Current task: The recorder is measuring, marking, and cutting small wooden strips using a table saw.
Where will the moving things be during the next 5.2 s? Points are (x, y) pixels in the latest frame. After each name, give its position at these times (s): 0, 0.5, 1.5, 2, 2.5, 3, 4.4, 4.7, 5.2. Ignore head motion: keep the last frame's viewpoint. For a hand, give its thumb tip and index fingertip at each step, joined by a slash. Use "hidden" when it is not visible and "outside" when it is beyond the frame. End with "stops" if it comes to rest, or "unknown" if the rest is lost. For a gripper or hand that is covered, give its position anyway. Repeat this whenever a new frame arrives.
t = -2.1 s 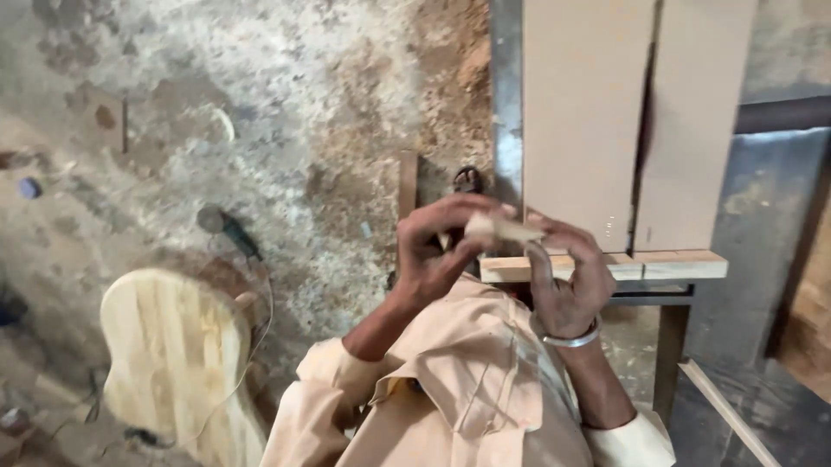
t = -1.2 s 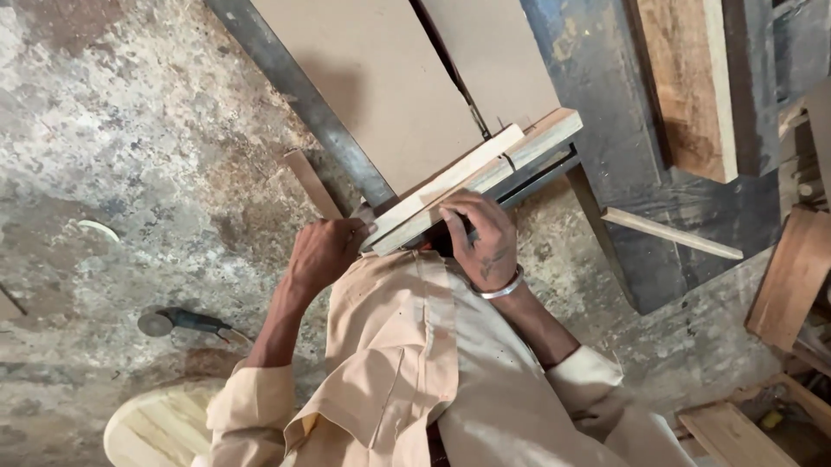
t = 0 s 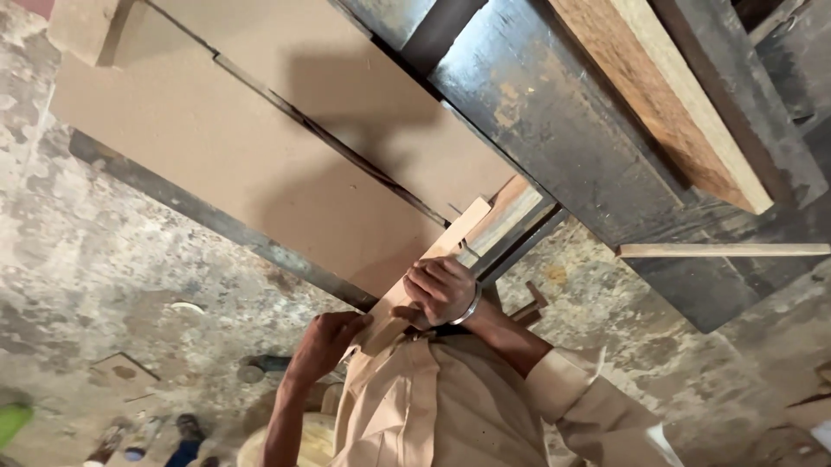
board crosscut sled with wooden fence: (286, 136) (286, 136) (286, 136) (281, 128) (251, 120) (233, 118) (336, 248) stops
long pale wooden strip: (422, 263) (420, 264) (420, 259) (419, 258) (396, 235) (367, 210) (430, 268) (400, 309) (402, 299)
small pale wooden block: hidden hidden hidden hidden hidden hidden hidden (483, 223) (481, 284)
left hand: (363, 318)/(362, 325) (362, 316)/(362, 317) (360, 316)/(361, 318) (359, 316)/(360, 317) (330, 301)/(332, 301) (303, 282)/(306, 288) (378, 324)/(365, 322) (439, 344)/(414, 318) (414, 358)/(405, 329)
right hand: (390, 308)/(411, 274) (388, 306)/(409, 274) (385, 303)/(409, 274) (385, 301)/(408, 272) (349, 284)/(381, 266) (316, 257)/(348, 248) (468, 269)/(486, 243) (472, 235)/(503, 210) (496, 275)/(502, 260)

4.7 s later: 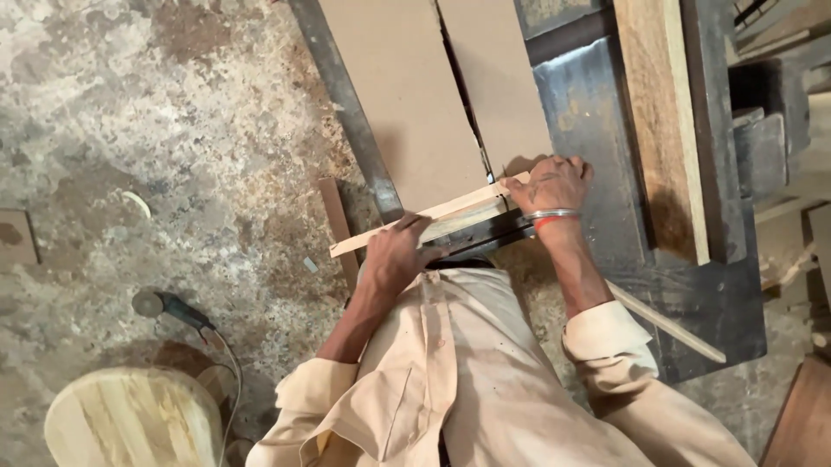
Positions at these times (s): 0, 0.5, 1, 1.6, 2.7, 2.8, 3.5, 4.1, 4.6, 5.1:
long pale wooden strip: (415, 219) (414, 221) (414, 221) (414, 221) (414, 221) (414, 221) (424, 217) (438, 208) (445, 206) (453, 209)
small wooden template piece: hidden (435, 220) (432, 255) (416, 260) (420, 268) (420, 268) (636, 260) stops
small pale wooden block: (517, 180) (517, 190) (442, 257) (426, 263) (432, 272) (433, 272) (641, 265) stops
left hand: (442, 249)/(429, 225) (439, 221)/(434, 209) (432, 273)/(434, 217) (426, 266)/(418, 221) (428, 276)/(441, 255) (428, 279)/(439, 251) (384, 248)/(359, 225) (388, 247)/(370, 227) (405, 255)/(380, 225) (397, 257)/(393, 228)
right hand: (505, 184)/(535, 179) (534, 184)/(544, 172) (442, 248)/(438, 231) (423, 263)/(419, 237) (433, 289)/(415, 253) (434, 291)/(417, 254) (616, 269)/(651, 256) (585, 238)/(598, 232) (424, 239)/(434, 205) (446, 239)/(444, 205)

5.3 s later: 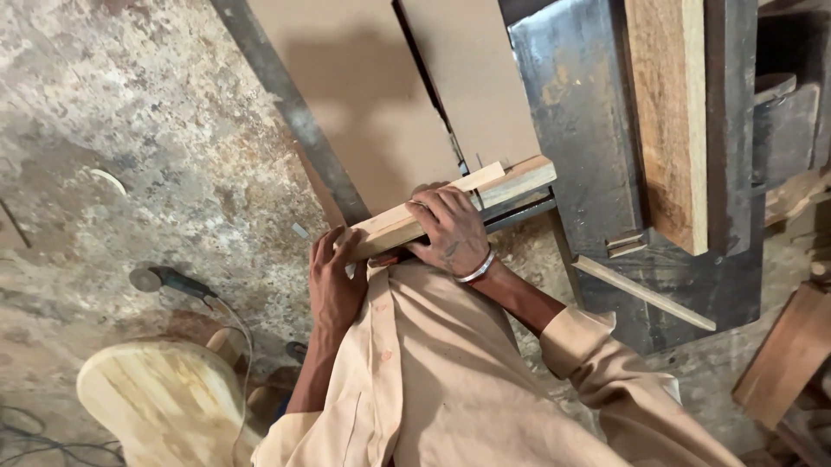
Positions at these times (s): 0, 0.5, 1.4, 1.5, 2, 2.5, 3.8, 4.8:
board crosscut sled with wooden fence: (390, 84) (390, 84) (390, 84) (378, 53) (377, 30) outside (384, 61) (386, 75)
long pale wooden strip: (422, 202) (430, 201) (429, 200) (428, 198) (410, 154) (385, 103) (428, 194) (409, 208)
left hand: (363, 261)/(358, 232) (366, 261)/(365, 228) (362, 261)/(364, 227) (361, 261)/(363, 225) (338, 216)/(343, 187) (309, 172)/(311, 139) (356, 253)/(360, 227) (390, 271)/(380, 260)
right hand: (417, 240)/(413, 204) (409, 245)/(418, 202) (409, 246)/(418, 202) (409, 241)/(416, 199) (389, 189)/(385, 169) (362, 136)/(361, 130) (403, 239)/(399, 207) (528, 171)/(542, 152)

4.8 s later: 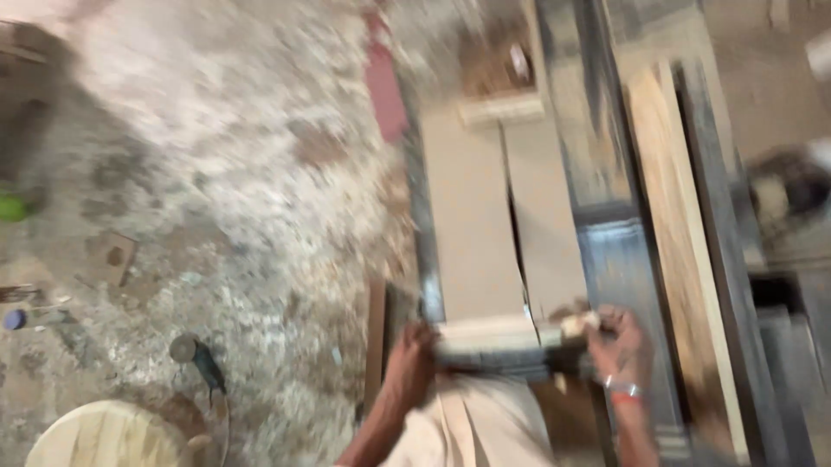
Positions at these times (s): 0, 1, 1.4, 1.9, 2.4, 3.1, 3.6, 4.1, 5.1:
board crosscut sled with wooden fence: (500, 221) (500, 221) (500, 221) (500, 221) (500, 221) (500, 221) (508, 204) (496, 187) (500, 229)
long pale wooden strip: (483, 327) (488, 324) (493, 323) (500, 327) (511, 323) (513, 323) (511, 314) (496, 255) (494, 334)
small pale wooden block: (580, 322) (681, 447) (680, 466) stops
left hand: (449, 378)/(444, 365) (432, 351)/(447, 327) (436, 354)/(454, 326) (442, 354)/(458, 330) (453, 354)/(469, 328) (457, 352)/(479, 323) (450, 344)/(471, 317) (432, 278)/(450, 261) (448, 361)/(467, 339)
right hand: (586, 326)/(598, 316) (673, 442)/(684, 461) (495, 365)/(503, 362) (486, 344)/(478, 322) (494, 337)/(489, 319) (494, 338)/(492, 320) (488, 329)/(488, 311) (465, 270)/(466, 266) (540, 328)/(563, 328)

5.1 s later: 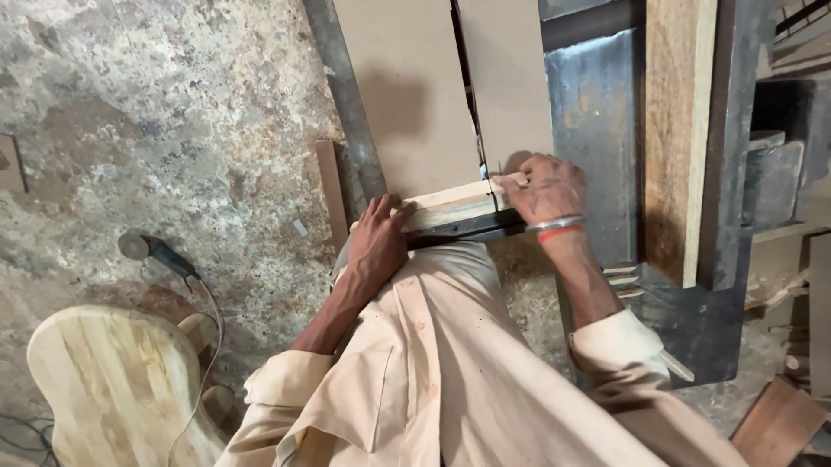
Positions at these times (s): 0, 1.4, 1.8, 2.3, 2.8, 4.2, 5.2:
board crosscut sled with wooden fence: (444, 78) (444, 78) (444, 78) (444, 78) (444, 78) (448, 11) (457, 61)
long pale wooden strip: (444, 197) (488, 184) (488, 182) (485, 180) (486, 180) (470, 109) (466, 194)
small pale wooden block: (512, 180) (634, 287) stops
left hand: (395, 234)/(413, 207) (434, 220)/(452, 194) (438, 218)/(452, 191) (437, 216)/(450, 188) (438, 216)/(451, 189) (411, 153)/(430, 127) (436, 226)/(446, 200)
right hand: (496, 183)/(523, 178) (520, 186)/(549, 167) (512, 191)/(537, 175) (516, 187)/(542, 166) (515, 191)/(538, 172) (490, 224)/(497, 202) (517, 188)/(526, 176)

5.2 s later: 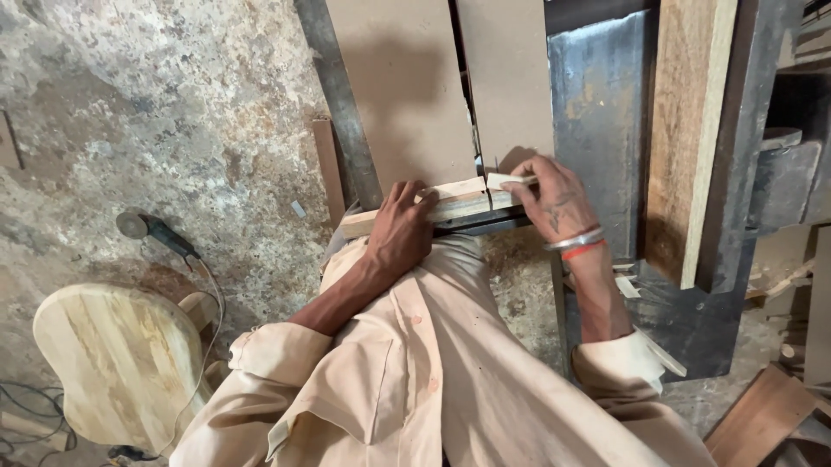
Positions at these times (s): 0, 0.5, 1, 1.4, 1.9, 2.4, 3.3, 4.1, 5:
board crosscut sled with wooden fence: (441, 78) (441, 78) (441, 78) (441, 78) (441, 78) (441, 78) (441, 78) (435, 59) outside
long pale wooden strip: (454, 189) (461, 189) (487, 183) (492, 182) (494, 179) (493, 179) (489, 181) (482, 176) (484, 157)
small pale wooden block: (509, 180) (632, 264) (641, 269) stops
left hand: (424, 223)/(434, 195) (426, 222)/(441, 196) (443, 217)/(462, 189) (441, 218)/(466, 188) (437, 216)/(464, 189) (438, 216)/(465, 187) (438, 223)/(463, 191) (449, 189)/(454, 184) (435, 202)/(452, 170)
right hand: (507, 184)/(518, 172) (635, 269)/(643, 267) (630, 270)/(663, 280) (572, 248)/(592, 248) (556, 236)/(578, 229) (556, 230)/(574, 221) (752, 197)/(776, 162) (659, 163)/(687, 146) (671, 180)/(695, 166)

